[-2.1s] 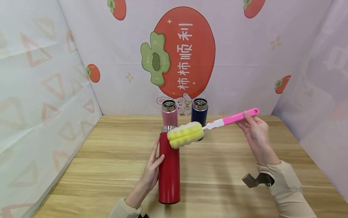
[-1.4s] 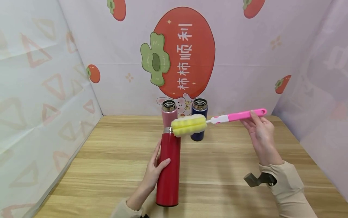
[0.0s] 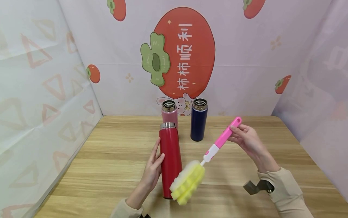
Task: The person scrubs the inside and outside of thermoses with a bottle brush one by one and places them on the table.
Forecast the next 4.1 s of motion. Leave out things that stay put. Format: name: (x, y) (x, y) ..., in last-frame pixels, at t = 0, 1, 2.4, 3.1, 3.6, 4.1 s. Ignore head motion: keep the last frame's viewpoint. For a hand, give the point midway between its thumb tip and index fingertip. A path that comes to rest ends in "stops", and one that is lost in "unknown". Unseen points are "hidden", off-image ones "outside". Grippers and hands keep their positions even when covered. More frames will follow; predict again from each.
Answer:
bottle brush with pink handle and yellow sponge: (211, 153) (213, 138) (223, 117) (218, 129) (214, 147) (213, 154)
left hand: (162, 147) (163, 148) (168, 151) (167, 149) (166, 147) unknown
right hand: (232, 128) (237, 118) (255, 110) (248, 117) (238, 124) (233, 128)

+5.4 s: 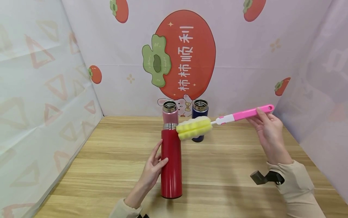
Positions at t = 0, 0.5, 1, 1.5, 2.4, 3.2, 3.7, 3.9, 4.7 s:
red thermos: (171, 161) (163, 151) (154, 142) (149, 138) (151, 134) (148, 135) (147, 138) (148, 137) (149, 135)
bottle brush with pink handle and yellow sponge: (225, 119) (225, 128) (221, 140) (218, 146) (204, 151) (212, 151) (215, 148) (211, 149) (200, 155)
left hand: (164, 150) (153, 141) (142, 134) (137, 131) (137, 128) (136, 131) (134, 133) (135, 133) (137, 132)
right hand: (259, 109) (258, 117) (253, 126) (248, 130) (231, 135) (239, 135) (244, 134) (239, 134) (228, 139)

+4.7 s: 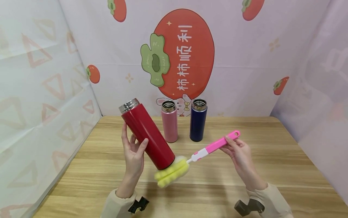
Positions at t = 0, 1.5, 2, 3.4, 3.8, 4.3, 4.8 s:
red thermos: (147, 134) (132, 129) (130, 127) (129, 134) stops
bottle brush with pink handle and yellow sponge: (200, 154) (234, 153) (234, 154) (232, 154) (233, 151) (234, 148) (230, 145)
left hand: (135, 131) (127, 125) (126, 123) (123, 133) (117, 138) (132, 140) (155, 127)
right hand: (228, 138) (269, 139) (270, 140) (267, 139) (268, 137) (268, 134) (262, 131)

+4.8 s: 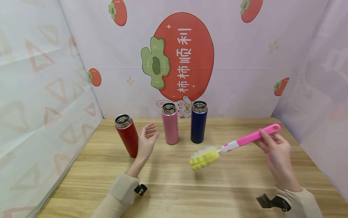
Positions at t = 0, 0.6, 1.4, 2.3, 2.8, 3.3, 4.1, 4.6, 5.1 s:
pink thermos: (171, 124) (171, 123) (170, 126) (179, 148) (185, 158) (186, 160) stops
bottle brush with pink handle and yellow sponge: (230, 147) (230, 147) (233, 146) (247, 139) (246, 131) (244, 123) (223, 109) (196, 107) (190, 113)
left hand: (155, 128) (167, 120) (169, 122) (178, 146) (184, 156) stops
right hand: (262, 132) (262, 132) (266, 132) (286, 127) unknown

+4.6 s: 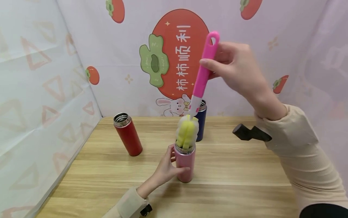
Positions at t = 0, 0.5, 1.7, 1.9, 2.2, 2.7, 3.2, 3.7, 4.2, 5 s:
pink thermos: (185, 160) (184, 160) (185, 160) (184, 160) (185, 160) (183, 155) (173, 160) (169, 161) (168, 161) (164, 164)
bottle brush with pink handle and yellow sponge: (195, 105) (189, 112) (185, 134) (185, 144) (187, 146) (193, 147) (199, 148) (209, 146) (220, 144) (214, 145)
left hand: (184, 157) (184, 156) (184, 156) (185, 157) (184, 157) (183, 160) (179, 161) (175, 161) (174, 161) (172, 162)
right hand: (203, 59) (188, 74) (182, 109) (182, 122) (186, 127) (210, 131) (227, 132) (245, 130) (260, 128) (251, 129)

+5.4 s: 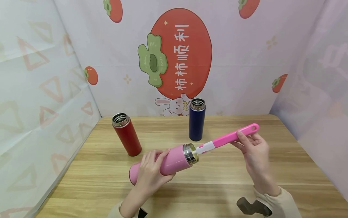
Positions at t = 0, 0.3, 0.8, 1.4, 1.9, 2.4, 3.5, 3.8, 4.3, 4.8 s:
bottle brush with pink handle and yellow sponge: (206, 148) (198, 151) (201, 149) (213, 147) (218, 146) (210, 147) (199, 150) (205, 148) (216, 145) (214, 146)
right hand: (238, 133) (222, 142) (235, 136) (252, 131) (258, 131) (247, 131) (235, 139) (242, 135) (256, 130) (252, 130)

